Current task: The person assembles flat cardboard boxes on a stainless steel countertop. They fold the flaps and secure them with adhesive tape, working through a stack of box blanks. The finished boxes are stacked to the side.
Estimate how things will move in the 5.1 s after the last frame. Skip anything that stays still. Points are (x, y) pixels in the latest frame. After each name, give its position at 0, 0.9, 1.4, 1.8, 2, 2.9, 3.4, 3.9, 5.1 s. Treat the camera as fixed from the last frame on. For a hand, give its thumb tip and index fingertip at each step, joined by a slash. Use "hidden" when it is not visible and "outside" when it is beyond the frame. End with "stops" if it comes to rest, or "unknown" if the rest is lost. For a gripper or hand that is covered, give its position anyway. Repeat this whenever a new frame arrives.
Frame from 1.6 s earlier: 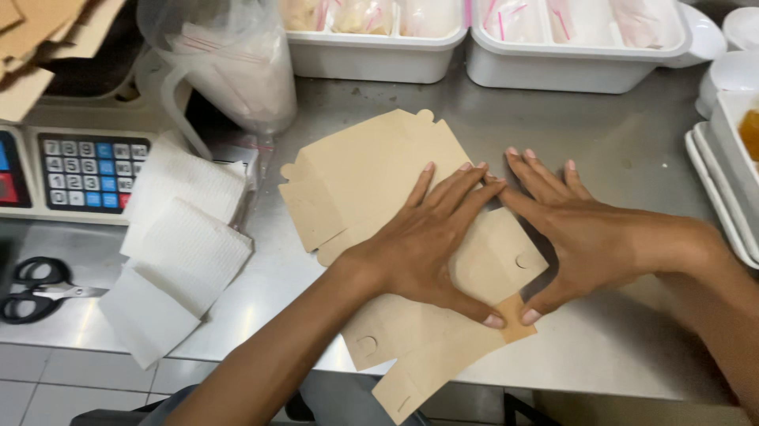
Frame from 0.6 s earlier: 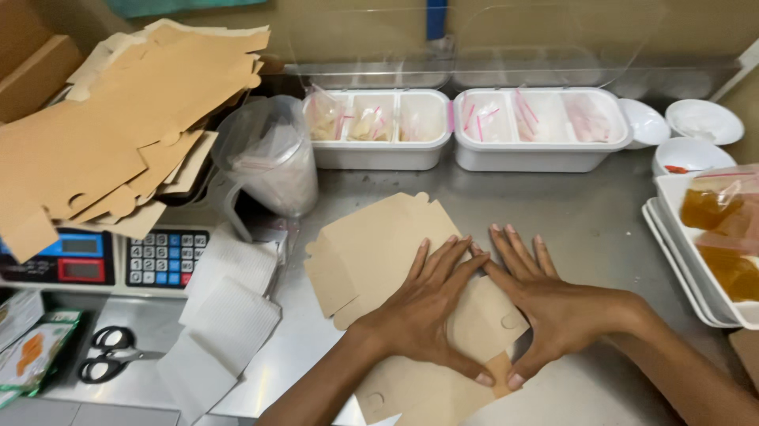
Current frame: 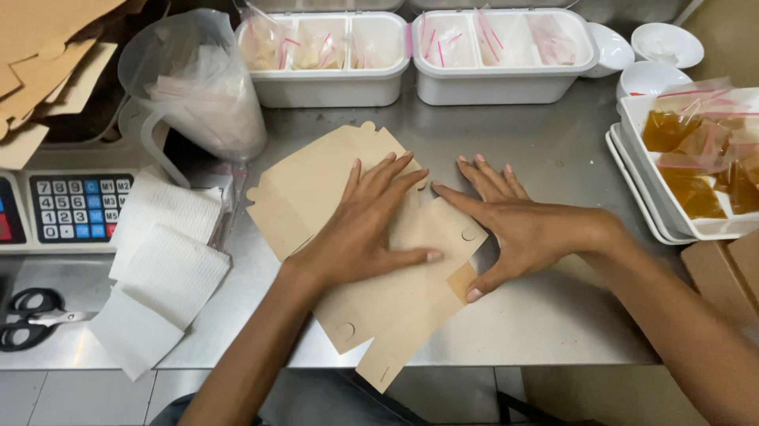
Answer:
flat brown cardboard box blank: (368, 237) (358, 244) (366, 239) (352, 248) (351, 246) (349, 245) (349, 247) (347, 245) (352, 237)
left hand: (437, 256)/(429, 176) (373, 375)/(381, 333) (404, 337)/(372, 275) (377, 324)/(355, 265) (378, 328)/(353, 264) (413, 352)/(345, 257) (382, 333)/(344, 262) (403, 343)/(345, 259) (384, 325)/(353, 261)
right hand: (469, 301)/(435, 182) (418, 257)/(395, 240) (410, 316)/(379, 264) (410, 340)/(369, 259) (410, 341)/(369, 260) (412, 340)/(369, 262) (410, 341)/(369, 260) (410, 338)/(367, 260) (409, 314)/(367, 264)

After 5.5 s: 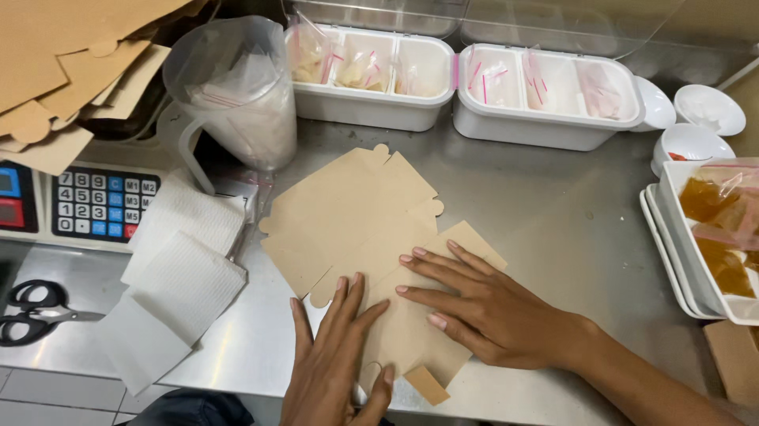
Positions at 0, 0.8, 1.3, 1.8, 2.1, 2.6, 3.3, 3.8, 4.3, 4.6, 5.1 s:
flat brown cardboard box blank: (375, 267) (370, 258) (370, 260) (376, 267) (379, 266) (371, 256) (370, 246) stops
left hand: (388, 375)/(386, 304) (395, 336)/(379, 290) (436, 397)/(388, 294) (428, 405)/(418, 388) (426, 409)/(409, 395) (386, 364)/(368, 374) (385, 340)/(373, 319) (392, 371)/(387, 332) (385, 352)/(368, 342) (384, 347)/(351, 328) (342, 359)/(351, 345)
right hand: (432, 318)/(394, 290) (419, 300)/(392, 280) (456, 301)/(426, 279) (518, 305)/(474, 312) (515, 309)/(492, 307) (477, 293)/(493, 295) (453, 319)/(464, 208) (474, 257)/(473, 245) (490, 280)/(500, 275) (457, 308)/(474, 291) (464, 271)/(450, 231)

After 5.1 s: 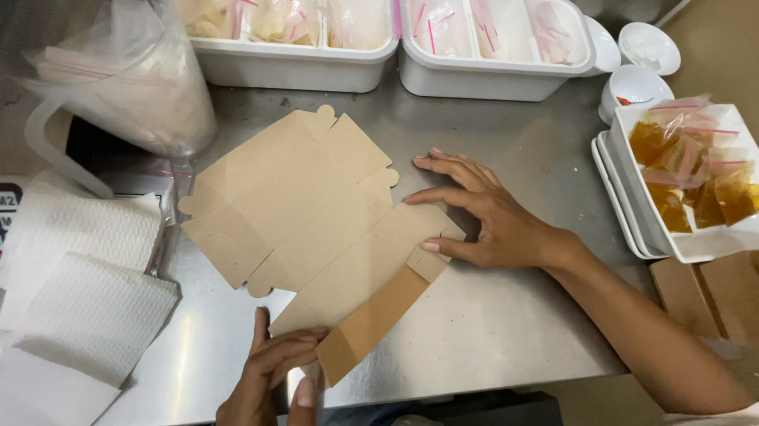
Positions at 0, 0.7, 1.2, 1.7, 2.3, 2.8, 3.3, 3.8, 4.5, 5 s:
left hand: (306, 370)/(314, 352) (348, 343)/(329, 318) (330, 329)/(316, 300) (349, 358)/(335, 306) (349, 360)/(332, 309) (331, 337)/(329, 305) (336, 333)/(331, 307) (347, 354)/(334, 305) (348, 358)/(335, 308) (330, 334)/(329, 305)
right hand: (427, 248)/(408, 207) (426, 252)/(403, 209) (426, 259)/(400, 206) (441, 279)/(400, 204) (439, 282)/(397, 205) (424, 263)/(398, 207) (427, 267)/(397, 205) (435, 282)/(396, 204) (435, 283)/(396, 205) (426, 261)/(396, 206)

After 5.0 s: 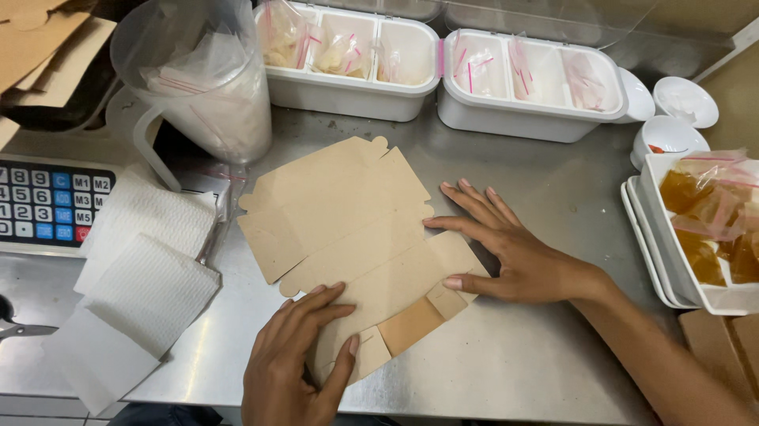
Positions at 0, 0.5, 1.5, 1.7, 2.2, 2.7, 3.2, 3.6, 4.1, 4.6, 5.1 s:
flat brown cardboard box blank: (353, 252) (356, 256) (360, 258) (357, 259) (360, 264) (368, 273) (374, 298) (382, 294) (386, 273) (376, 255) (373, 250)
left hand: (352, 339)/(353, 312) (368, 366)/(355, 310) (399, 374)/(352, 319) (375, 386)/(353, 334) (336, 398)/(374, 387) (379, 378)/(349, 306) (363, 376)/(363, 405) (372, 380)/(380, 337) (358, 329)/(360, 310) (419, 307)/(432, 178) (418, 306)/(431, 192)
right hand: (449, 283)/(425, 228) (440, 276)/(424, 227) (455, 324)/(439, 253) (460, 324)/(445, 296) (476, 281)/(450, 298) (464, 338)/(424, 279) (490, 239)/(489, 249) (475, 244)/(485, 273) (437, 298)/(427, 292) (428, 283)/(426, 233) (433, 281)/(423, 223)

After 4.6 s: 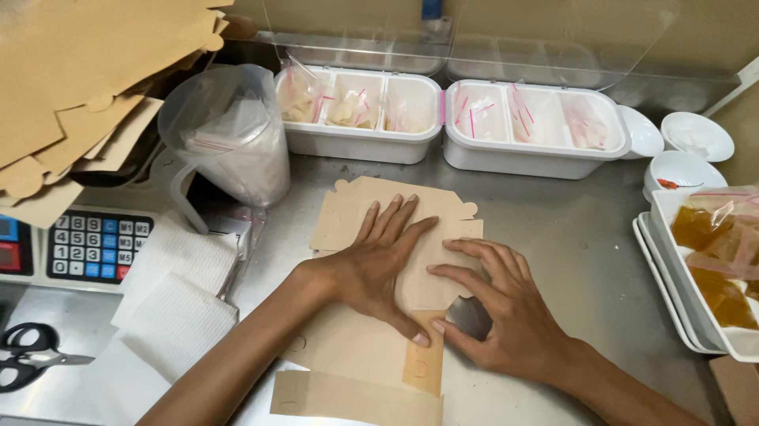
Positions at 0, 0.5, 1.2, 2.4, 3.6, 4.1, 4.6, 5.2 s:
left hand: (424, 350)/(436, 219) (423, 348)/(435, 233) stops
right hand: (433, 324)/(429, 275) (439, 322)/(428, 264) (437, 361)/(422, 275) (443, 317)/(434, 270) (437, 381)/(422, 283) (433, 396)/(417, 282) (443, 313)/(427, 276) (437, 351)/(426, 275)

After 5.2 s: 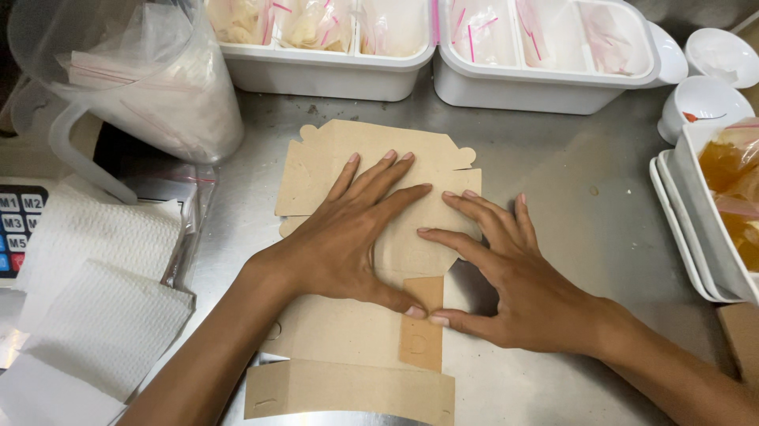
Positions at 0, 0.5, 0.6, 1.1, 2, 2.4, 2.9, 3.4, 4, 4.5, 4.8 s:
flat brown cardboard box blank: (368, 263) (367, 263) (364, 263) (364, 263) (365, 262) (365, 262) (366, 272) (366, 277) (377, 296) (387, 327) (394, 322)
left hand: (421, 323)/(432, 187) (421, 323)/(433, 187) (421, 323)/(434, 186) (420, 323)/(433, 186) (422, 324)/(434, 187) (420, 323)/(433, 186) (367, 181)/(370, 128) (251, 308)/(267, 279) (319, 369)/(308, 330) outside/(350, 397) (326, 346)/(321, 324)
right hand: (435, 320)/(419, 236) (431, 364)/(417, 233) (430, 366)/(415, 232) (431, 371)/(416, 233) (437, 308)/(414, 235) (432, 349)/(416, 234) (429, 355)/(411, 238) (437, 300)/(408, 243) (441, 291)/(405, 274) (408, 389)/(363, 372) (410, 396)/(365, 375)

